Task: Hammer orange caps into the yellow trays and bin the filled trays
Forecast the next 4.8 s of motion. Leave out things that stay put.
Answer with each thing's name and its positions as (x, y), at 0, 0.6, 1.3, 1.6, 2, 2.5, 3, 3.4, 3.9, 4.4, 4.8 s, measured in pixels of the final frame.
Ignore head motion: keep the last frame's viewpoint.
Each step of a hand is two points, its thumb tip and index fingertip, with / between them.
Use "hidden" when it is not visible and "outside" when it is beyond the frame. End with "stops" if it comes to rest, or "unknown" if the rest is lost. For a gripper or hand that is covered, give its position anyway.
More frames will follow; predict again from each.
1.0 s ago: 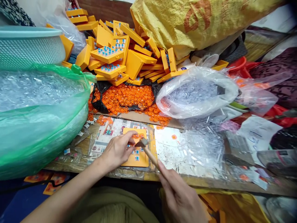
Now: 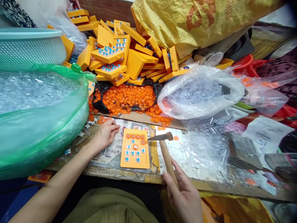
wooden-handled hammer: (168, 162) (142, 171) (170, 159) (166, 159) (157, 172) (156, 172) (170, 163) (174, 160) (172, 172) (170, 167) (170, 160)
left hand: (118, 129)/(120, 130) (125, 153)/(130, 143) (124, 122)/(127, 124) (120, 136)/(122, 135) (131, 153)/(134, 145) (130, 153)/(134, 140) (126, 118)/(128, 115) (119, 131)/(121, 131) (137, 154)/(144, 143) (134, 133)/(138, 127) (131, 113)/(134, 114)
right hand: (166, 172)/(169, 159) (157, 188)/(150, 169) (166, 166)/(171, 153) (165, 169)/(168, 155) (164, 190)/(161, 171) (166, 190)/(162, 171) (168, 175)/(172, 160) (170, 169)/(176, 156) (173, 189)/(175, 171) (168, 180)/(169, 165) (169, 171)/(171, 160)

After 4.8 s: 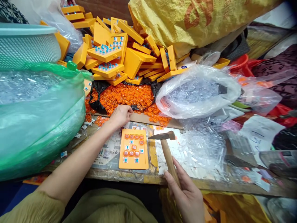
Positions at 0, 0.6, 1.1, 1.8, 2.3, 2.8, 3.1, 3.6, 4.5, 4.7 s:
wooden-handled hammer: (169, 161) (173, 171) (145, 186) (166, 170) (168, 156) (176, 175) stops
yellow plastic tray: (134, 149) (134, 149) (134, 148) (134, 149) (135, 149) (136, 156) (141, 160) (142, 163) (140, 157) (140, 153)
clear plastic strip: hidden hidden hidden hidden hidden hidden (153, 159) (144, 156) (137, 147) (137, 146)
left hand: (129, 113)/(132, 114) (128, 118)/(131, 117) (123, 161)/(128, 158) (125, 160)/(126, 157) (130, 140)/(122, 130) (133, 148)/(133, 139) (137, 151)/(134, 137) (136, 153)/(135, 141) (129, 147)/(135, 142) (146, 179)/(135, 140)
right hand: (167, 172)/(170, 160) (170, 181)/(174, 167) (156, 197)/(153, 180) (166, 180)/(166, 164) (155, 162)/(145, 152) (192, 161)/(189, 154) (163, 160)/(160, 153) (149, 156)/(146, 153) (175, 143)/(170, 141) (161, 166)/(155, 159)

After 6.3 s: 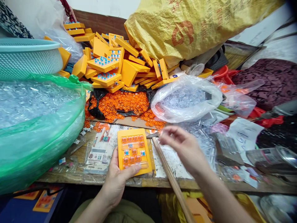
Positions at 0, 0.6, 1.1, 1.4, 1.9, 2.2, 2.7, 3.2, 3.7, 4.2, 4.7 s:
yellow plastic tray: (134, 152) (138, 160) (129, 162) (127, 178) (127, 180) (129, 180) (126, 166) (132, 164) (130, 165) (92, 151) (88, 146)
yellow plastic tray: (106, 79) (106, 79) (106, 79) (106, 79) (106, 79) (106, 79) (106, 79) (106, 79) (106, 79) (106, 79) (114, 81)
clear plastic strip: (140, 166) (137, 171) (134, 176) (135, 186) (134, 187) (135, 187) (132, 179) hidden hidden hidden hidden
left hand: (142, 163)/(128, 144) (142, 173)/(125, 149) (134, 171)/(123, 150) (133, 184)/(123, 156) (118, 166)/(119, 154) (119, 164)/(119, 154) (112, 157)/(117, 149) (119, 160)/(119, 154) (123, 160)/(124, 152) (85, 153)/(77, 141) (109, 155)/(109, 143)
right hand: (162, 131)/(162, 128) (145, 163)/(156, 157) (119, 126)/(118, 120) (43, 110)/(38, 109) (35, 109)/(28, 109) (41, 123)/(39, 122) (108, 140)/(97, 139) (135, 186)/(127, 184) (129, 179)/(120, 178) (128, 93)/(132, 88) (123, 76)/(124, 76)

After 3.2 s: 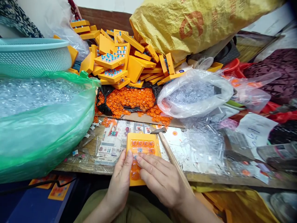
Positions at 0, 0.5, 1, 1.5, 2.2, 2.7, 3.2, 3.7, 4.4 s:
wooden-handled hammer: (173, 160) (173, 160) (173, 160) (173, 160) (173, 160) (177, 148) (172, 151) stops
yellow plastic tray: (142, 156) (139, 157) (102, 144) (99, 140) stops
yellow plastic tray: (113, 75) (113, 75) (113, 75) (121, 77) (152, 149) stops
left hand: (129, 152)/(128, 148) (133, 152)/(132, 145) (96, 146)/(88, 135) (118, 148)/(118, 137) (133, 115)/(136, 116) (127, 129)/(131, 134) (143, 137)/(146, 124) (143, 138)/(144, 122) (137, 121)/(139, 121)
right hand: (147, 175)/(138, 173) (140, 169)/(131, 169) (136, 88)/(140, 84) (131, 72)/(131, 72) (158, 133)/(150, 129) (173, 151)/(172, 140) (168, 161)/(165, 143) (167, 160)/(165, 143) (159, 162)/(166, 141)

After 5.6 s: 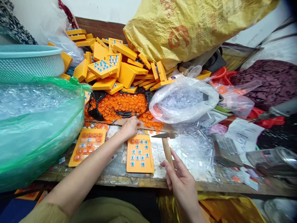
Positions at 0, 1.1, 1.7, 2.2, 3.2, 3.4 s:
wooden-handled hammer: (169, 159) (169, 158) (170, 159) (174, 160) (169, 165) (168, 165)
left hand: (138, 127)/(141, 128) (135, 124)/(138, 125) (145, 142)/(151, 132) (151, 134)/(153, 132) (146, 148)/(151, 136) (146, 147)/(149, 136)
right hand: (165, 161)/(169, 149) (166, 160)/(170, 148) (168, 163)/(169, 149) (170, 162)/(174, 150) (167, 173)/(165, 157) (168, 173)/(166, 156)

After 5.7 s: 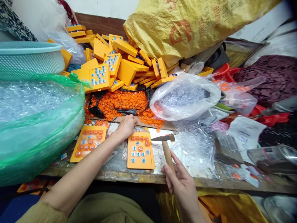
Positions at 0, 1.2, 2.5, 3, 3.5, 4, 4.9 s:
wooden-handled hammer: (169, 161) (169, 162) (164, 172) (157, 171) (174, 161) (176, 161) (168, 173)
left hand: (137, 124)/(139, 123) (113, 119)/(116, 118) (138, 156)/(142, 143) (138, 157)/(140, 143) (121, 121)/(125, 119) (130, 127)/(132, 128) (142, 154)/(149, 145)
right hand: (167, 165)/(170, 151) (166, 165)/(171, 152) (162, 181)/(161, 164) (159, 184)/(157, 167) (168, 164)/(176, 151) (170, 164)/(177, 152) (167, 180)/(168, 163)

